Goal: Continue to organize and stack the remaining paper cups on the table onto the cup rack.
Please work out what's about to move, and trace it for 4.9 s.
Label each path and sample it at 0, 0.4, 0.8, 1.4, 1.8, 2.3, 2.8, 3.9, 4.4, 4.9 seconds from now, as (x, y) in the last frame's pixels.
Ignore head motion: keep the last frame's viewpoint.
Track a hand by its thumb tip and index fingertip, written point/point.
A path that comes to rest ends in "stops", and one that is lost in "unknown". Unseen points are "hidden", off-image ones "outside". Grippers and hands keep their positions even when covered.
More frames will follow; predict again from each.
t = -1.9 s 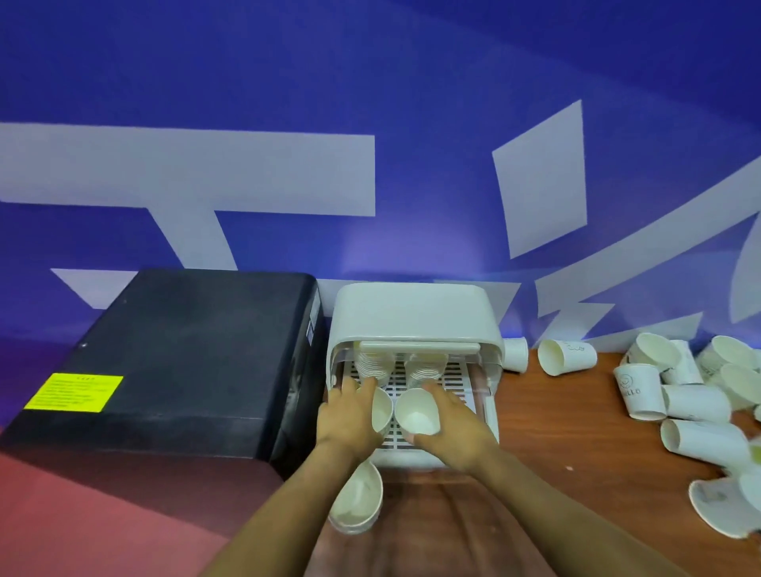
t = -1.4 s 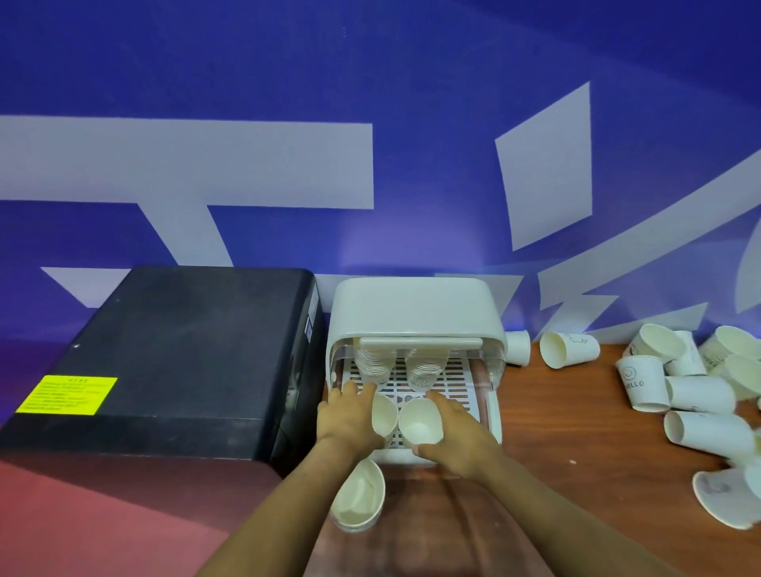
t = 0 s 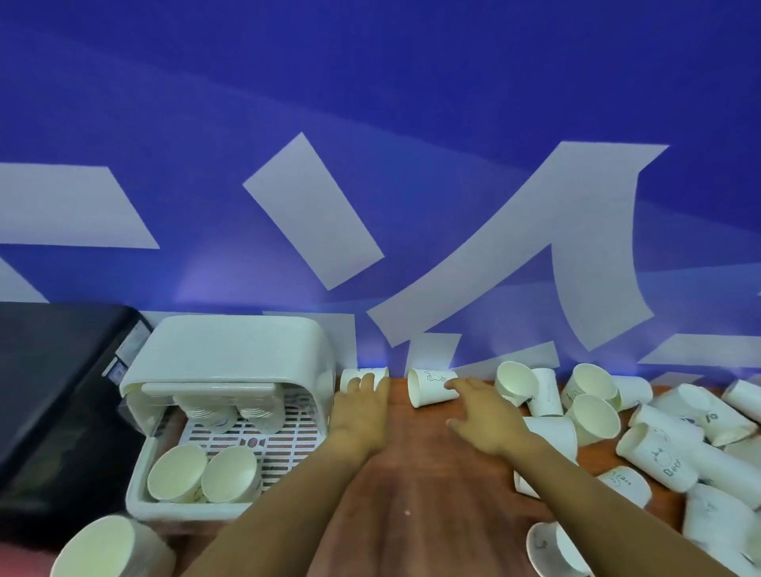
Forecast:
white paper cup: (364, 379) (367, 381) (366, 397) (409, 447) (321, 479) (146, 470) (172, 449) (176, 465) stops
white paper cup: (433, 387) (426, 386) (428, 402) (457, 429) (391, 462) (258, 459) (241, 450) (230, 468) stops
left hand: (377, 414)/(385, 373) (369, 399)/(382, 357) (372, 402)/(384, 369) (419, 470)/(404, 420) (331, 502)/(318, 425) (135, 509)/(133, 426) (155, 477)/(160, 407) (250, 551)/(267, 505) outside/(449, 547) outside/(583, 519)
right hand: (447, 417)/(442, 379) (436, 403)/(426, 363) (433, 408)/(426, 372) (443, 450)/(460, 399) (364, 500)/(386, 426) (217, 509)/(251, 423) (204, 487)/(239, 414) (329, 569)/(349, 540) outside outside/(617, 566)

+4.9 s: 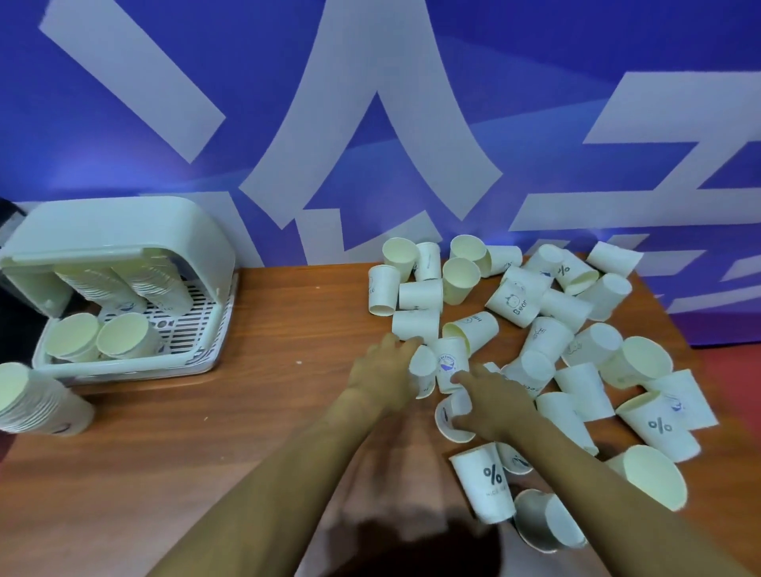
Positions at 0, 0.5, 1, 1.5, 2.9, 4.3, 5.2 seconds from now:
white paper cup: (421, 370) (427, 366) (380, 365) (299, 365) (31, 308) (79, 329) (68, 332)
white paper cup: (454, 416) (454, 412) (456, 399) (398, 359) (101, 316) (134, 336) (131, 334)
left hand: (414, 381)/(419, 335) (432, 374)/(428, 341) (388, 363)/(363, 346) (291, 399)/(277, 345) (12, 331)/(1, 283) (77, 351)/(72, 306) (136, 366)/(152, 337)
right hand: (446, 414)/(450, 371) (450, 411)/(457, 374) (444, 381)/(468, 373) (386, 391)/(402, 335) (47, 332)/(105, 291) (101, 359)/(140, 302) (204, 375)/(220, 343)

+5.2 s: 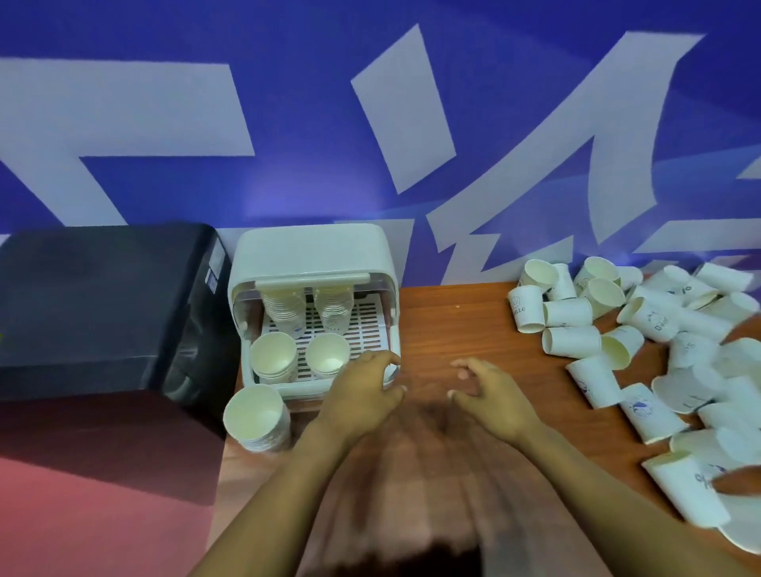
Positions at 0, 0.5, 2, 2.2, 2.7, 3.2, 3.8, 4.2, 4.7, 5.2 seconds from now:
white paper cup with blue logo: (594, 381) (594, 381) (558, 366) (539, 361) (483, 374) (355, 357) (284, 336) (286, 340) (292, 349) (275, 353)
white paper cup: (572, 341) (572, 341) (582, 328) (582, 331) (540, 342) (402, 348) (342, 336) (334, 341) (329, 348) (332, 350)
left hand: (404, 386)/(402, 358) (564, 388)/(552, 362) (592, 369)/(554, 348) (569, 372)/(530, 341) (502, 389)/(479, 345) (355, 379)/(348, 318) (280, 347)/(268, 300) (285, 348)/(270, 302) (303, 349)/(287, 307) (407, 400)/(403, 359)
right hand: (449, 394)/(449, 363) (606, 379)/(598, 355) (599, 336)/(591, 303) (595, 336)/(585, 298) (545, 359)/(541, 311) (390, 368)/(391, 312) (325, 353)/(329, 303) (316, 354)/(321, 308) (340, 358)/(343, 310) (473, 419)/(471, 378)

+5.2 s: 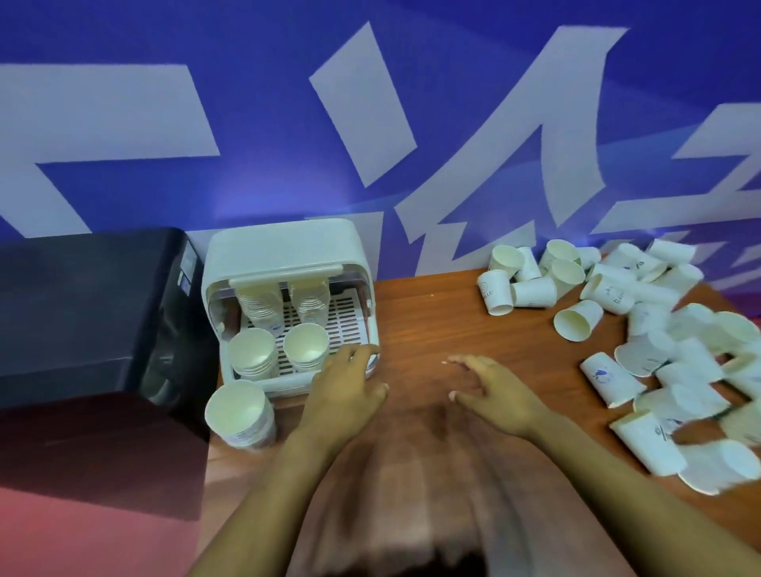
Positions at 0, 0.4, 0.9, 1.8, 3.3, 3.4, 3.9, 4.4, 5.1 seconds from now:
white paper cup with percent sign: (648, 443) (648, 443) (644, 441) (629, 447) (350, 410) (347, 406) (313, 365) (255, 335) (269, 349)
white paper cup: (717, 466) (717, 466) (707, 470) (711, 457) (436, 371) (427, 366) (398, 353) (322, 323) (311, 340)
left hand: (385, 382)/(379, 344) (536, 407)/(525, 366) (684, 427)/(632, 403) (679, 438)/(635, 398) (367, 421)/(329, 362) (364, 414)/(324, 358) (330, 383)/(293, 328) (258, 342)/(229, 293) (274, 352)/(246, 312)
right hand: (449, 395)/(445, 358) (584, 400)/(569, 367) (722, 449)/(705, 414) (756, 442)/(737, 416) (430, 406)/(439, 329) (420, 393)/(429, 329) (402, 385)/(400, 326) (321, 349)/(326, 294) (309, 360)/(316, 309)

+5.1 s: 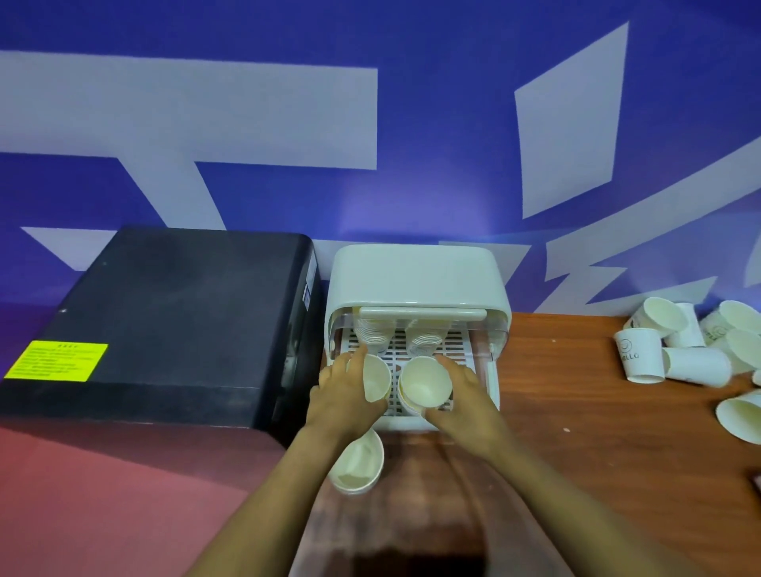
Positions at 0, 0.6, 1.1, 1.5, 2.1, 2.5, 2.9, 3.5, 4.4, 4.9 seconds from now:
white paper cup with HELLO print: (640, 356) (640, 356) (640, 356) (640, 356) (643, 357) (627, 360) (626, 356) (655, 370) (533, 416) (394, 392)
white paper cup with HELLO print: (696, 365) (696, 365) (696, 365) (696, 365) (688, 367) (665, 371) (669, 372) (708, 394) (600, 444) (497, 404)
left hand: (389, 396)/(361, 341) (396, 390)/(383, 342) (529, 426)/(522, 395) (682, 417)/(655, 381) (677, 364)/(641, 336) (664, 349)/(618, 327) (665, 358)/(621, 322) (695, 407)/(664, 351) (559, 440)/(524, 359) (399, 413)/(389, 344)
right hand: (426, 412)/(436, 352) (460, 440)/(465, 388) (597, 463)/(589, 430) (749, 432)/(731, 401) (730, 375)/(715, 340) (713, 381)/(695, 347) (716, 377)/(693, 342) (751, 411)/(734, 353) (606, 458)/(613, 409) (503, 446)/(497, 365)

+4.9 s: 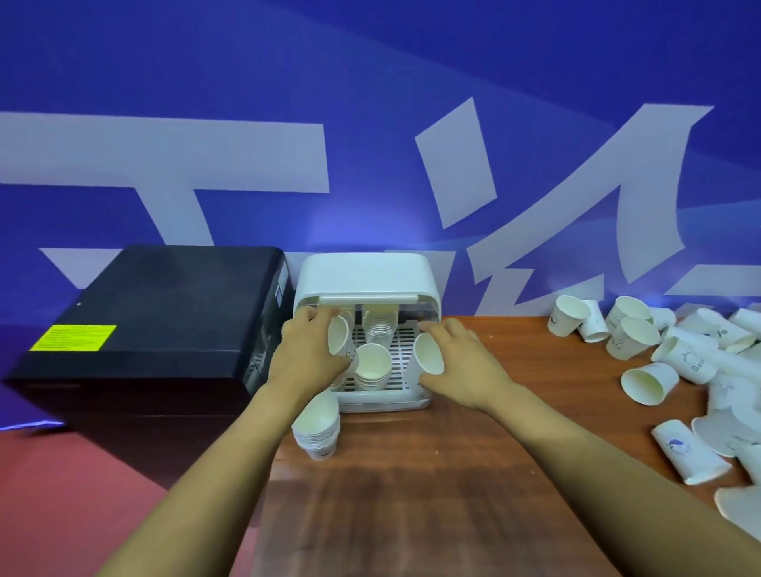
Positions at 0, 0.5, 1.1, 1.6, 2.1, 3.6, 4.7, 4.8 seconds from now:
white paper cup with HELLO print: (340, 341) (328, 345) (334, 359) (343, 361) (322, 362) stops
white paper cup with HELLO print: (424, 358) (385, 345) (372, 358) stops
white paper cup with blue logo: (688, 452) (688, 452) (688, 452) (688, 452) (688, 452) (690, 450) (560, 398) (519, 399)
white paper cup: (742, 509) (742, 509) (742, 509) (742, 509) (742, 509) (736, 517) (627, 400) (596, 400)
left hand: (344, 356)/(336, 308) (327, 356)/(323, 312) (341, 364)/(331, 327) (356, 357)/(342, 317) (463, 388)/(460, 362) (687, 463)/(709, 445) (583, 410)/(552, 366) (542, 412)/(511, 362)
right hand: (421, 376)/(417, 321) (373, 356)/(378, 307) (362, 366)/(370, 319) (385, 373)/(387, 333) (508, 412)/(507, 393) outside/(736, 478) (657, 433)/(646, 368) (621, 433)/(610, 363)

